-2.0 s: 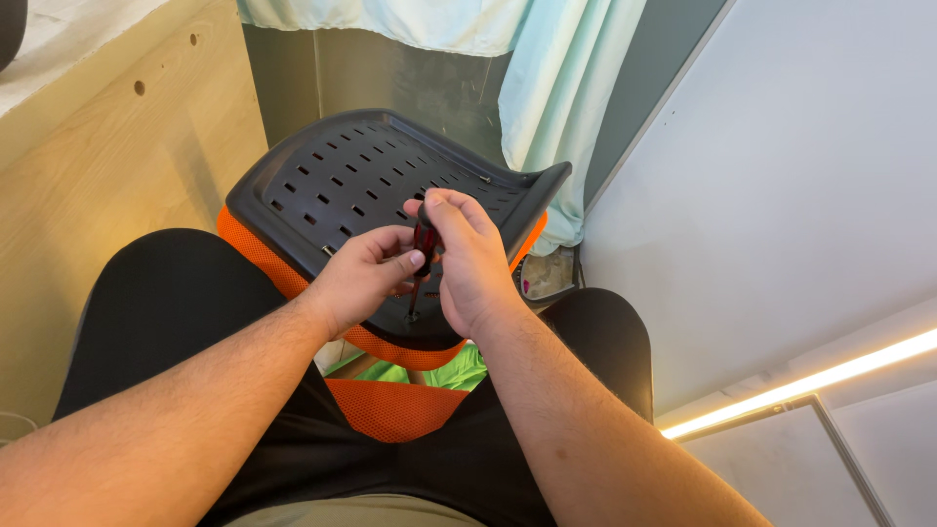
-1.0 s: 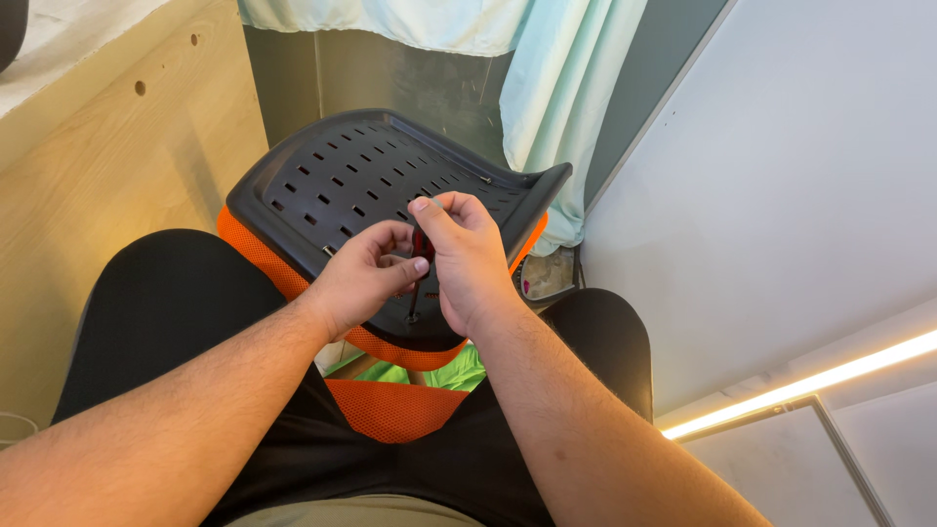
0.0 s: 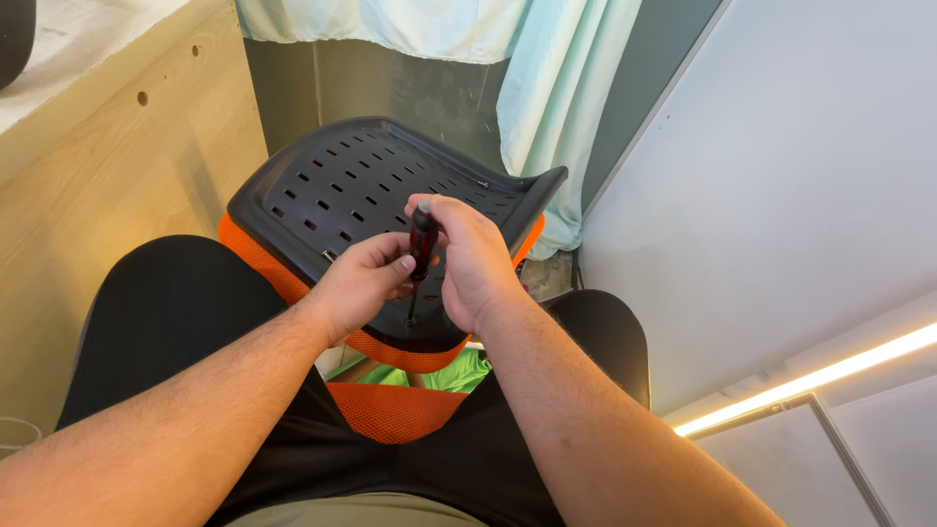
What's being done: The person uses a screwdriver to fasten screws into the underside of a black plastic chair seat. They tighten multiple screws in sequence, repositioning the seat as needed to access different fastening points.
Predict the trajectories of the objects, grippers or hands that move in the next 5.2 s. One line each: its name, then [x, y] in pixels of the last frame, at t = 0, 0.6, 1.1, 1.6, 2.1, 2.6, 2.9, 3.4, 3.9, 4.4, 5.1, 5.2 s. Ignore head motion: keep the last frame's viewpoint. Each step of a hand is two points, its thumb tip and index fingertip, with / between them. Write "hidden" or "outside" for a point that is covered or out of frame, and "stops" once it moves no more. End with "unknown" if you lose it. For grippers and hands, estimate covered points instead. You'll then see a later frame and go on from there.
left hand: [412, 261]/[431, 248] [414, 263]/[432, 253] [421, 278]/[419, 260] [422, 273]/[416, 257] [421, 271]/[422, 263] [409, 259]/[425, 256] [406, 316]/[408, 303] [409, 324]/[405, 322] [431, 271]/[433, 265] [422, 276]/[420, 256] [426, 272]/[435, 265] [425, 271]/[435, 268]
right hand: [436, 204]/[418, 202] [434, 212]/[419, 203] [406, 235]/[408, 209] [409, 229]/[429, 210] [415, 237]/[450, 228] [409, 211]/[421, 182] [401, 228]/[410, 218] [406, 240]/[420, 221] [412, 217]/[402, 207] [441, 204]/[420, 213] [422, 212]/[420, 208] [413, 222]/[414, 213]

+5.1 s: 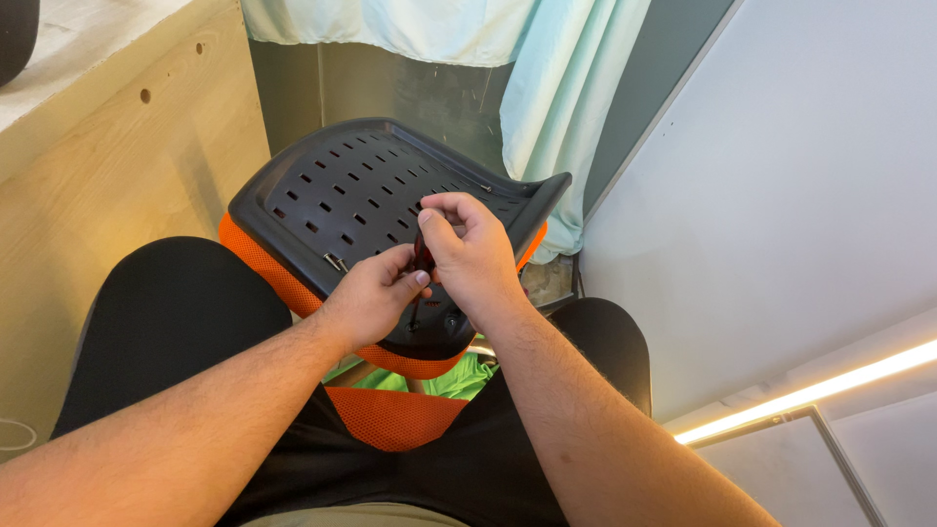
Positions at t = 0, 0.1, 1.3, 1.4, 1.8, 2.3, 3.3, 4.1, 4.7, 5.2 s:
red and black screwdriver: [422, 259] [418, 261] [454, 258] [459, 256] [463, 256] [464, 261] [467, 258] [461, 260] [482, 203] [475, 213]
small metal screw: [338, 262] [338, 262] [338, 262] [338, 262] [352, 256] [387, 271] [438, 306] stops
left hand: [429, 274]/[438, 267] [429, 273]/[439, 270] [339, 266]/[316, 253] [326, 264]/[313, 251] [330, 259]/[312, 248] [377, 267]/[370, 259] [427, 304]/[432, 295] [429, 309]/[434, 301] [425, 304]/[428, 298] [423, 301]/[432, 299]
right hand: [427, 214]/[425, 210] [417, 224]/[418, 215] [435, 263]/[453, 247] [446, 261]/[460, 246] [446, 259]/[459, 238] [448, 261]/[459, 246] [454, 257]/[467, 237] [442, 266]/[457, 257] [466, 208]/[519, 139] [459, 222]/[498, 150]

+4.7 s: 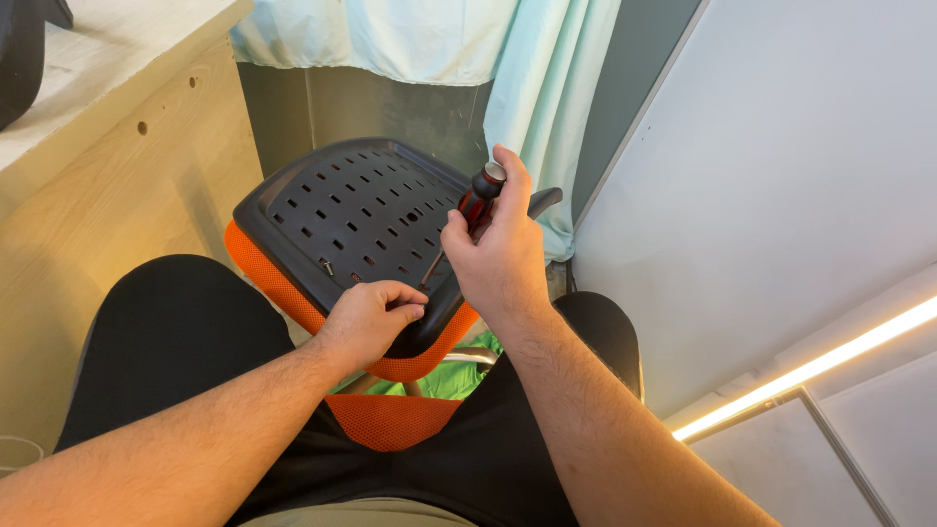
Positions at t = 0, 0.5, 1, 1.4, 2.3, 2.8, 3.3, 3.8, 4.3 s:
red and black screwdriver: [470, 212] [464, 222] [456, 219] [434, 217] [420, 222] [419, 233] [424, 232] [414, 229] [418, 225]
right hand: [454, 217]/[502, 151] [448, 231]/[482, 161] [439, 229]/[467, 161] [423, 222]/[440, 157] [411, 197]/[404, 151] [416, 180]/[396, 133] [415, 193]/[411, 155] [403, 193]/[399, 157] [421, 193]/[413, 148]

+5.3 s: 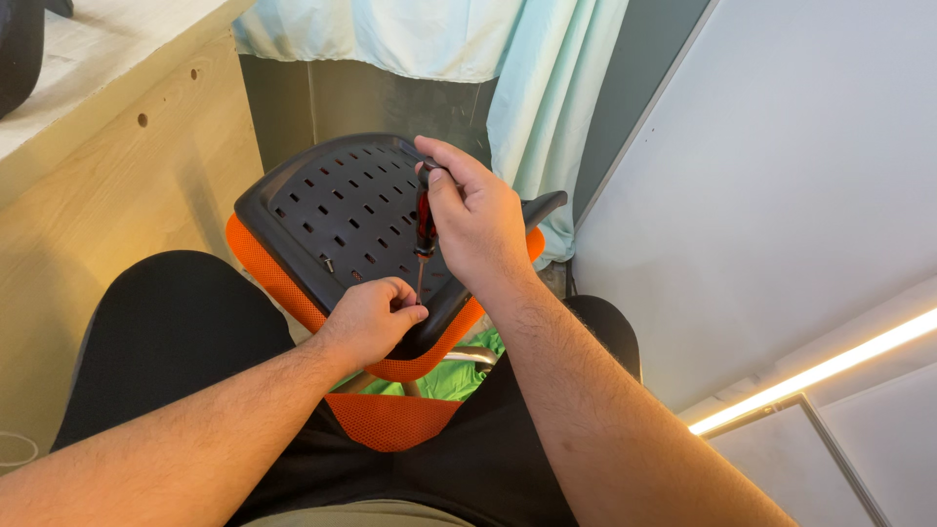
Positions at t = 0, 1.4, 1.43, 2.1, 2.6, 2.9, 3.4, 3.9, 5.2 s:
right hand: [433, 170]/[420, 141] [419, 186]/[415, 150] [419, 187]/[416, 150] [418, 190]/[417, 146] [434, 176]/[420, 141] [432, 173]/[420, 132] [421, 189]/[423, 142] [427, 173]/[410, 135] [428, 171]/[411, 139]

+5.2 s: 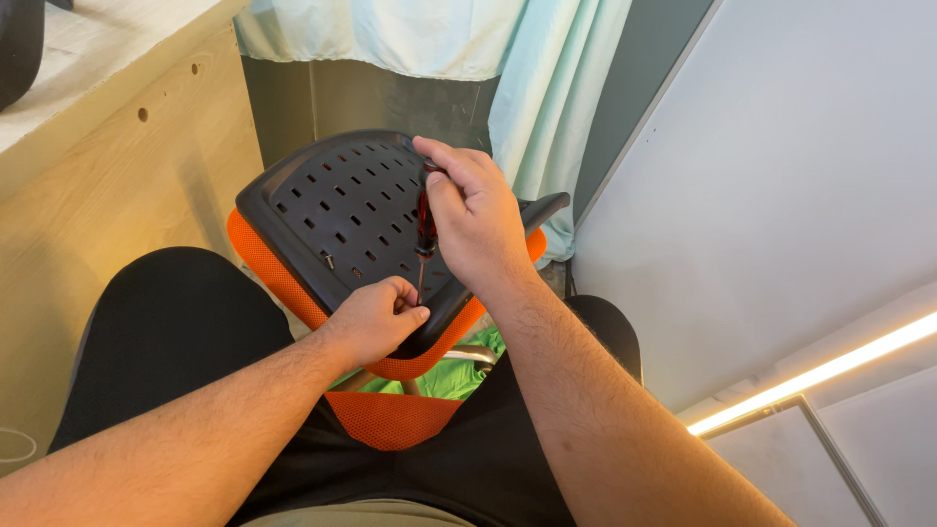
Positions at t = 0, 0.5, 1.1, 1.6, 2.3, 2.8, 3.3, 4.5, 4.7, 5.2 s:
left hand: [424, 315]/[412, 315] [423, 316]/[414, 316] [423, 317]/[413, 316] [420, 317]/[412, 313] [420, 319]/[409, 317] [424, 316]/[417, 314] [432, 292]/[416, 260] [429, 260]/[439, 249] [429, 262]/[439, 248] [425, 256]/[445, 252]
right hand: [431, 169]/[414, 138] [430, 177]/[424, 145] [430, 174]/[419, 136] [421, 185]/[420, 150] [433, 171]/[416, 134] [426, 192]/[423, 156] [428, 181]/[415, 155] [441, 177]/[440, 175] [455, 176]/[440, 180] [453, 179]/[430, 177]

